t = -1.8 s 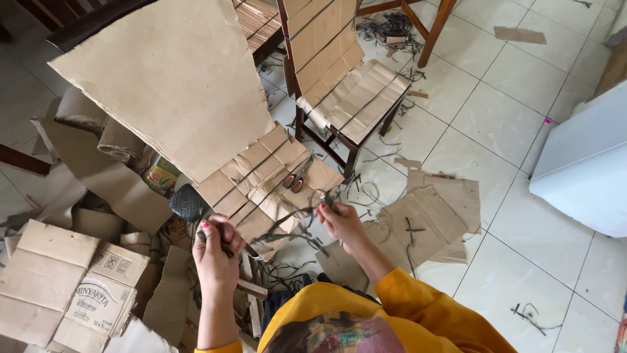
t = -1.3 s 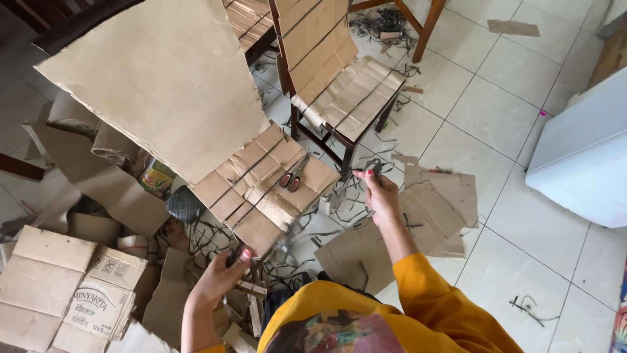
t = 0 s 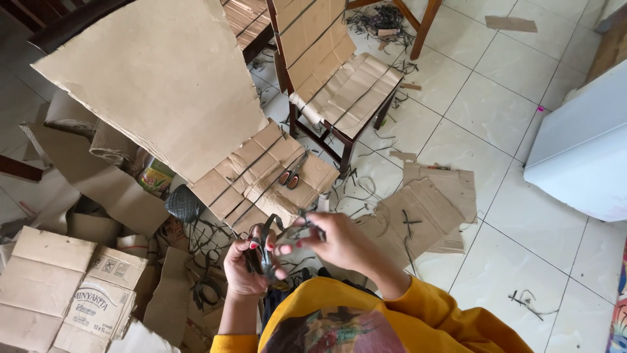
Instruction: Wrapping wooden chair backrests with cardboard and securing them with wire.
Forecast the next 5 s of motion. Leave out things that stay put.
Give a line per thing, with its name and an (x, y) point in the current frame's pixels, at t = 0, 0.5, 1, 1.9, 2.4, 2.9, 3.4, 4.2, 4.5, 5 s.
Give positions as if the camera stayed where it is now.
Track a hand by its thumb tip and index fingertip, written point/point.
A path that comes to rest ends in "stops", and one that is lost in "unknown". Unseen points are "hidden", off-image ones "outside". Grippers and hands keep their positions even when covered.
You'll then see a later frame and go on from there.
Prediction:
tangled black tying strips: (272, 240) (275, 249) (277, 245) (276, 226) (284, 230) (303, 219) (312, 191) (287, 211) (291, 217) (289, 222)
left hand: (251, 240)/(262, 237) (259, 242)/(267, 239) (262, 240)/(273, 238) (258, 227)/(277, 225) (269, 231)/(291, 213) (274, 242)/(278, 235) (298, 304)/(294, 296) (270, 212)/(284, 211) (266, 215)/(282, 211) (253, 213)/(270, 208)
right hand: (303, 243)/(295, 227) (284, 255)/(286, 253) (283, 252)/(287, 249) (314, 217)/(310, 206) (293, 221)/(293, 226) (322, 192)/(321, 199) (327, 171)/(327, 184) (296, 225)/(289, 205) (294, 235)/(285, 218) (303, 232)/(296, 226)

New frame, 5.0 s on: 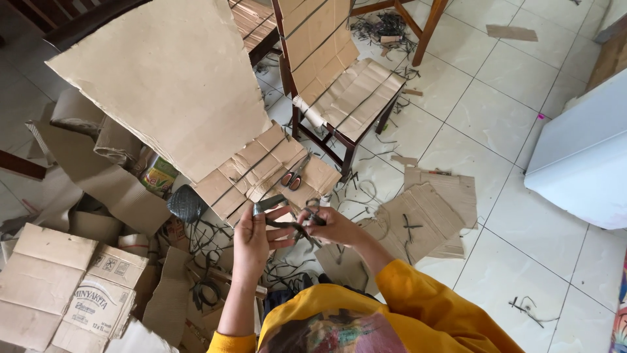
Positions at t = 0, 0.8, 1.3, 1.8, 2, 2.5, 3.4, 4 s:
tangled black tying strips: (292, 222) (297, 238) (204, 222) (279, 174) (224, 127) (99, 105) (207, 145) (205, 140)
single black tying strip: hidden hidden hidden (253, 219) (220, 212) (147, 187) (184, 175) (207, 191)
left hand: (257, 211)/(274, 207) (252, 215)/(269, 212) (176, 228)/(186, 215) (242, 230)/(252, 234) (208, 226)/(223, 231) (138, 196)/(129, 182) (188, 178)/(193, 184) (227, 204)/(228, 200)
right hand: (305, 232)/(299, 226) (317, 222)/(297, 259) (363, 240)/(366, 252) (285, 186)/(285, 191) (235, 138)/(241, 144) (89, 111)/(102, 109) (212, 151)/(222, 122) (216, 194)/(211, 198)

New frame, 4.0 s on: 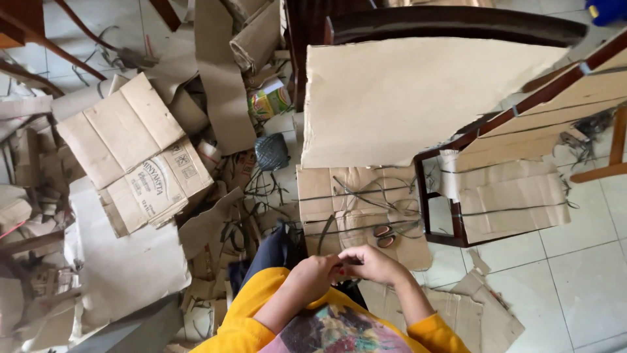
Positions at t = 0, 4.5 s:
pale flexible cardboard sheet: (125, 263) (239, 118)
left hand: (337, 271)/(338, 262) (187, 116)/(206, 99)
right hand: (340, 271)/(332, 266) (241, 221)/(251, 216)

